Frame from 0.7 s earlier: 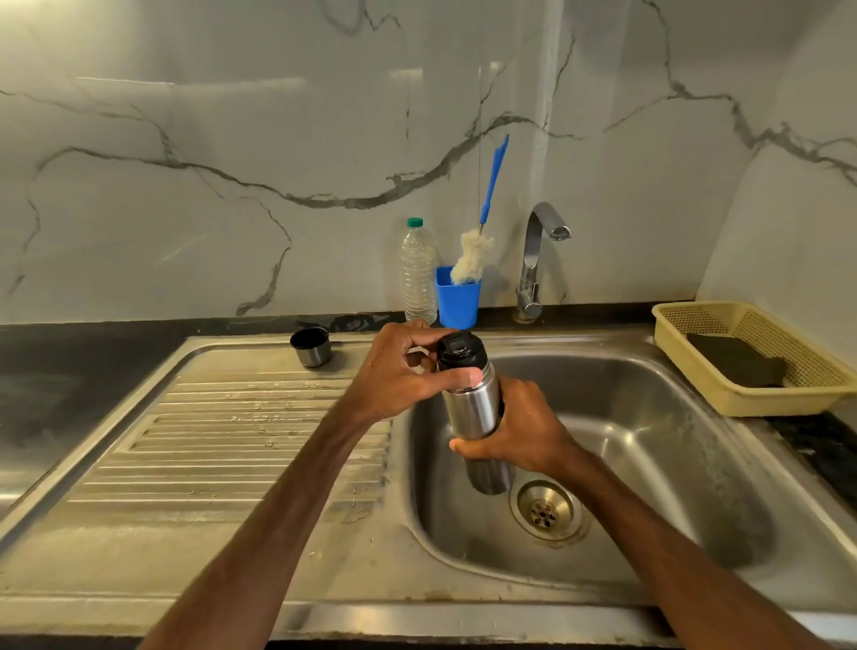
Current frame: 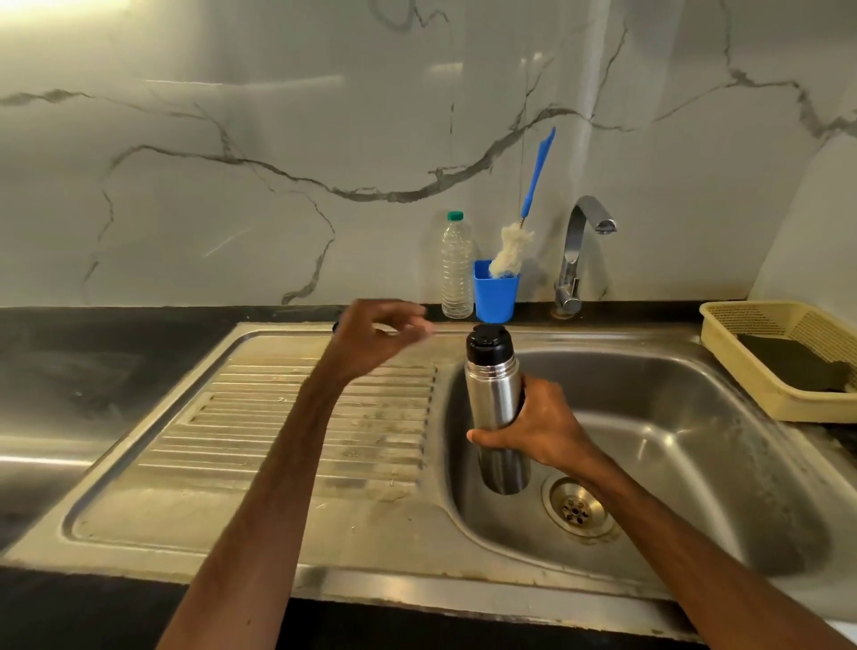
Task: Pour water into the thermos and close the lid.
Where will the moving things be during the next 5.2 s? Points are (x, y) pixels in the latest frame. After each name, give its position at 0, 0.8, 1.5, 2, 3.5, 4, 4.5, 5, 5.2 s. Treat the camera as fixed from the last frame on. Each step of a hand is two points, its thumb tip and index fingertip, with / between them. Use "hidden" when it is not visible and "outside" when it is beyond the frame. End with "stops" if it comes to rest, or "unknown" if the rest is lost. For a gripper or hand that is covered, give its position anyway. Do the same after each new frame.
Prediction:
stainless steel thermos: (498, 415) (504, 409) (530, 393) (532, 396) (535, 394) (538, 394) (539, 392) (545, 389) (546, 386)
steel thermos cup lid: (356, 332) (354, 332) (481, 278) (482, 288) (532, 319) (534, 317) (543, 315) (549, 311) (555, 309)
left hand: (429, 332)/(424, 313) (369, 345)/(351, 342) (481, 287)/(473, 277) (469, 274)/(479, 286) (540, 337)/(504, 257) (547, 348)/(516, 290) (552, 348)/(533, 303) (546, 341)/(511, 280) (572, 345)/(523, 269)
right hand: (471, 441)/(490, 390) (476, 434)/(505, 367) (503, 413)/(530, 357) (504, 415)/(529, 357) (506, 411)/(531, 351) (508, 410)/(533, 350) (509, 407)/(537, 349) (513, 402)/(544, 348) (515, 400)/(546, 343)

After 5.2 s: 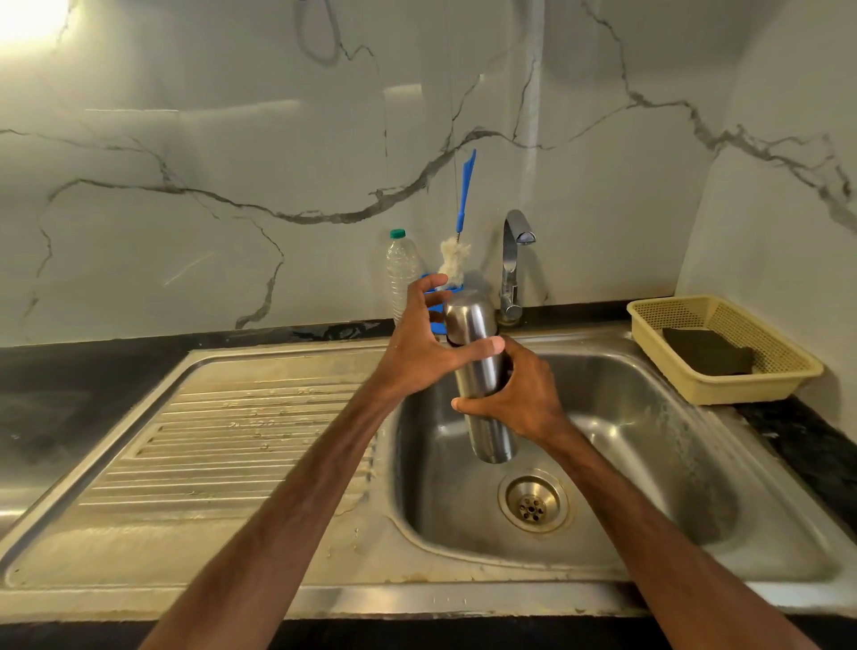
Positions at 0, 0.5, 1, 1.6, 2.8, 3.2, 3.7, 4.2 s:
stainless steel thermos: (482, 390) (487, 385) (480, 390) (473, 392) (471, 384) (405, 356) (362, 290) (339, 265)
steel thermos cup lid: (470, 318) (474, 311) (471, 312) (464, 311) (470, 299) (396, 276) (348, 211) (325, 198)
left hand: (497, 349)/(450, 282) (503, 332)/(480, 288) (475, 334)/(472, 297) (490, 327)/(469, 304) (500, 365)/(476, 328) (437, 328)/(403, 308) (335, 282)/(316, 277) (329, 397)/(325, 381)
right hand: (452, 405)/(480, 350) (456, 401)/(484, 342) (451, 405)/(473, 350) (443, 404)/(467, 352) (450, 397)/(462, 346) (379, 380)/(414, 327) (331, 301)/(368, 258) (312, 271)/(344, 238)

